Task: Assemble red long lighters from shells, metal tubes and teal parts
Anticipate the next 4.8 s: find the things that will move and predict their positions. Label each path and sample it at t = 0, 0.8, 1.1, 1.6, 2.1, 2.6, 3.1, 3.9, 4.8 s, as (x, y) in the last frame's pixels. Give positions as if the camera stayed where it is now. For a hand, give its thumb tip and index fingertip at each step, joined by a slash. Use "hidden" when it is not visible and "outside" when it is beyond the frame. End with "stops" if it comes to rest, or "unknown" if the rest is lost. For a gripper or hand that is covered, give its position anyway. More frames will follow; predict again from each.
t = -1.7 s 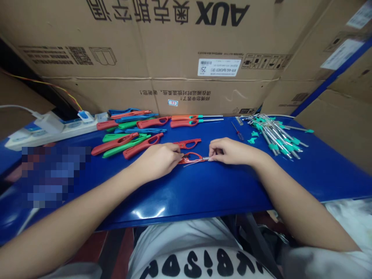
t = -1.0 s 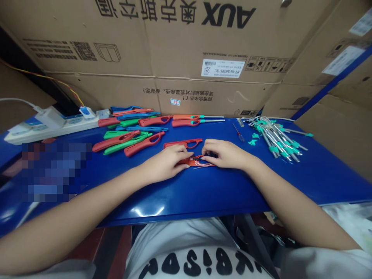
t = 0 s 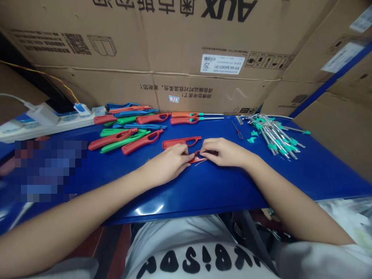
right hand: (204, 155)/(203, 159) (206, 163)/(197, 159) (205, 163)/(196, 160) (203, 161)/(207, 161) (200, 155)/(201, 158) (203, 158)/(199, 158) (203, 158)/(199, 158) (204, 157)/(201, 159) (202, 156)/(196, 155)

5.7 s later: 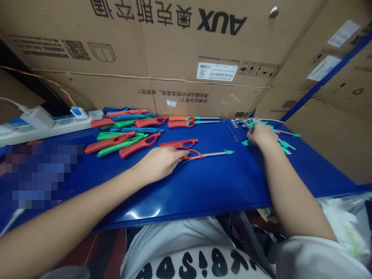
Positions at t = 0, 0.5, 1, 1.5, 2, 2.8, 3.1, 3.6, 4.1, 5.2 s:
teal plastic trigger: (225, 138) (215, 139) (214, 138) (213, 142) (198, 148) (193, 154) (190, 156) stops
left hand: (181, 158)/(189, 155) (181, 158)/(190, 153) (181, 158)/(189, 152) (180, 161)/(185, 157) (181, 158)/(182, 159) (182, 157)/(182, 162) (182, 159)/(186, 159) (184, 163)/(188, 158) (185, 163)/(187, 158) (185, 162)/(192, 155)
right hand: (248, 134)/(248, 135) (218, 140)/(218, 141) (222, 141)/(213, 137) (216, 143)/(214, 142) (203, 150)/(205, 151) (201, 154)/(200, 156) (199, 155)/(198, 158) (197, 157)/(198, 159) (196, 158)/(197, 160) (199, 154)/(197, 155)

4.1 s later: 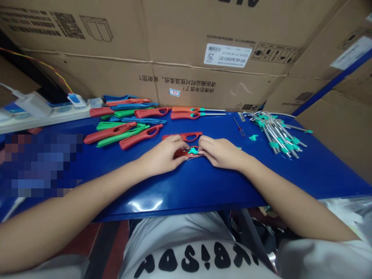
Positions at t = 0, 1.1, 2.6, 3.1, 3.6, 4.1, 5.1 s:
small clear gas tank: (241, 117) (241, 117) hidden hidden (247, 126) (219, 119) (181, 138)
left hand: (188, 157)/(190, 152) (188, 156)/(196, 148) (181, 155)/(184, 152) (183, 154)/(189, 149) (183, 156)/(176, 156) (189, 153)/(188, 143) (185, 138)/(181, 140)
right hand: (200, 152)/(201, 154) (203, 148)/(200, 149) (245, 124)/(241, 119) (243, 124)/(241, 125) (250, 130)/(248, 122) (219, 128)/(220, 128) (200, 159)/(195, 154)

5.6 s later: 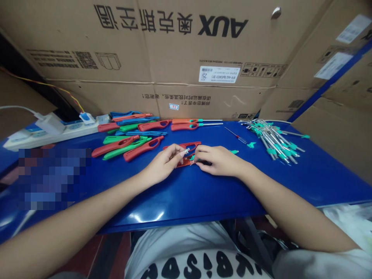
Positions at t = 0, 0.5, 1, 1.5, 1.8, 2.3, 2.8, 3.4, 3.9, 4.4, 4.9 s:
left hand: (187, 152)/(185, 156) (187, 156)/(188, 156) (190, 156)/(190, 156) (192, 158)/(191, 158) (193, 158)/(191, 158) (192, 159)/(191, 159) (192, 160)/(191, 159) (193, 160)/(192, 159) (192, 159)/(191, 157) (193, 160)/(191, 159) (192, 158)/(189, 152)
right hand: (200, 164)/(196, 164) (195, 164)/(195, 162) (193, 162)/(192, 162) (195, 159)/(194, 162) (196, 157)/(193, 159) (194, 158)/(192, 161) (193, 158)/(193, 162) (192, 158)/(194, 164) (193, 157)/(194, 159) (191, 158)/(194, 160) (192, 152)/(196, 155)

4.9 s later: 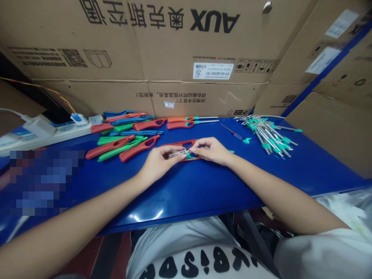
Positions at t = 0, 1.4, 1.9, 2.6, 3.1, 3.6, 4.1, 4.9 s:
left hand: (189, 156)/(185, 150) (183, 159)/(183, 157) (183, 159)/(182, 157) (182, 160)/(183, 160) (183, 160)/(183, 161) (183, 159)/(182, 161) (185, 160)/(183, 160) (185, 167)/(192, 161)
right hand: (188, 150)/(192, 153) (191, 143)/(194, 150) (191, 144)/(194, 152) (191, 147)/(191, 151) (190, 153)/(187, 157) (190, 153)/(187, 158) (190, 153)/(188, 159) (201, 158)/(197, 158)

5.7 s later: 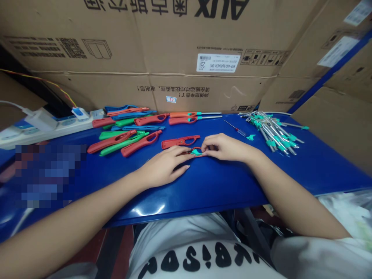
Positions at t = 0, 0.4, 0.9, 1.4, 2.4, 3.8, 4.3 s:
red lighter cover half: (181, 142) (181, 142) (185, 142) (188, 137) (192, 129) (189, 145) (187, 155)
left hand: (189, 167)/(198, 157) (185, 161)/(197, 157) (185, 160)/(193, 157) (176, 147)/(182, 139) (184, 160)/(182, 161) (181, 150)/(184, 141) (180, 163)/(184, 151)
right hand: (207, 153)/(203, 155) (204, 153)/(201, 154) (206, 144)/(199, 144) (199, 140)/(203, 137) (204, 128)/(209, 129) (200, 139)/(196, 136) (197, 159)/(193, 149)

